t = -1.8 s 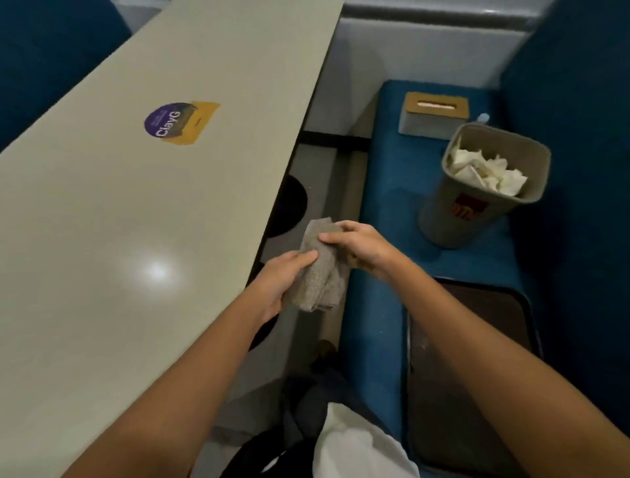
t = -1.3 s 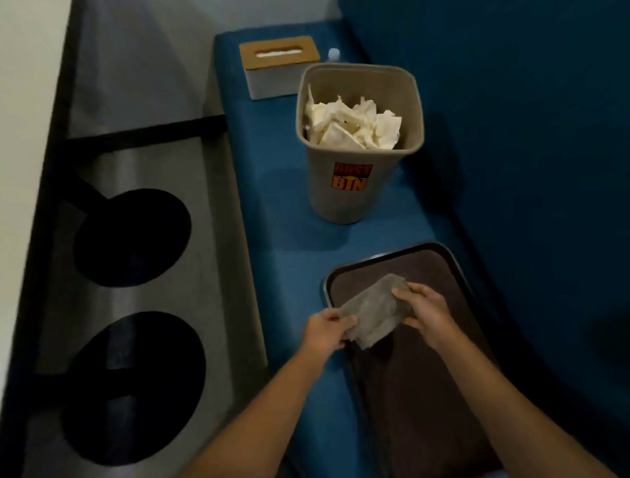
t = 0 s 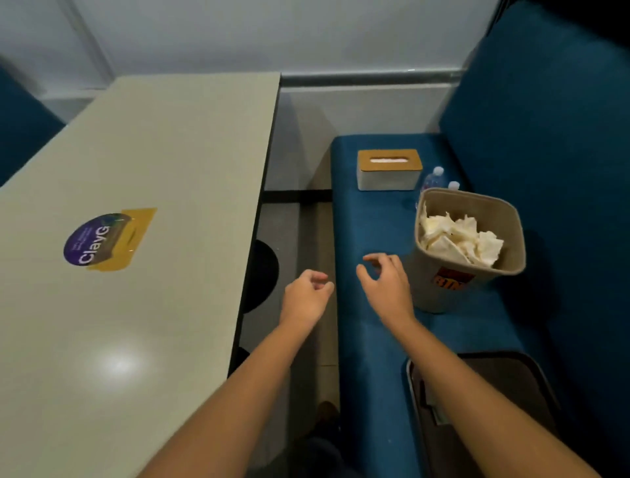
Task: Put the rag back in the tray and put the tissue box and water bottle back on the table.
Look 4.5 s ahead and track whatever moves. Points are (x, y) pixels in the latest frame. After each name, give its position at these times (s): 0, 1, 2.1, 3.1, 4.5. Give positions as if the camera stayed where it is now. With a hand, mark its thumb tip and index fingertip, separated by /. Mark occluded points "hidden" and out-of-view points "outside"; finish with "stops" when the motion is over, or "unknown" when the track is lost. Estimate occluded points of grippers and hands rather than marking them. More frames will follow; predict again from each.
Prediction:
tissue box with wooden lid: (389, 168) (389, 168) (378, 148) (179, 72) (50, 198)
left hand: (329, 280)/(325, 274) (342, 143)/(336, 148) (356, 146)/(351, 153) (138, 92)/(136, 110) (14, 238)/(5, 264)
right hand: (360, 263)/(363, 256) (387, 143)/(390, 145) (402, 136)/(411, 142) (206, 47)/(217, 53) (75, 158)/(83, 159)

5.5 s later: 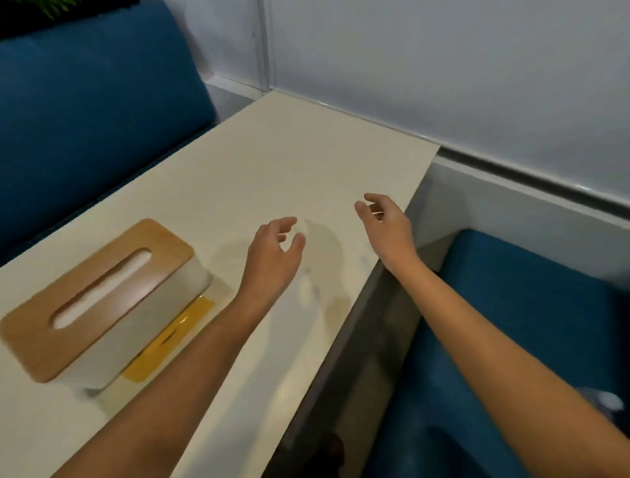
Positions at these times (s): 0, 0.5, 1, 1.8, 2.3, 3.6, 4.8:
water bottle with pink label: (565, 405) (565, 405) (583, 412) (512, 357) (442, 254) outside (28, 353)
water bottle with pink label: (572, 448) (572, 448) (586, 450) (571, 412) (506, 286) (56, 407) (61, 387)
left hand: (300, 228)/(295, 213) (546, 335)/(544, 323) (616, 410)/outside (543, 346)/(546, 340) (480, 235)/(475, 225) outside outside
right hand: (360, 198)/(363, 193) outside outside (607, 406)/(613, 403) (528, 270)/(539, 257) outside outside

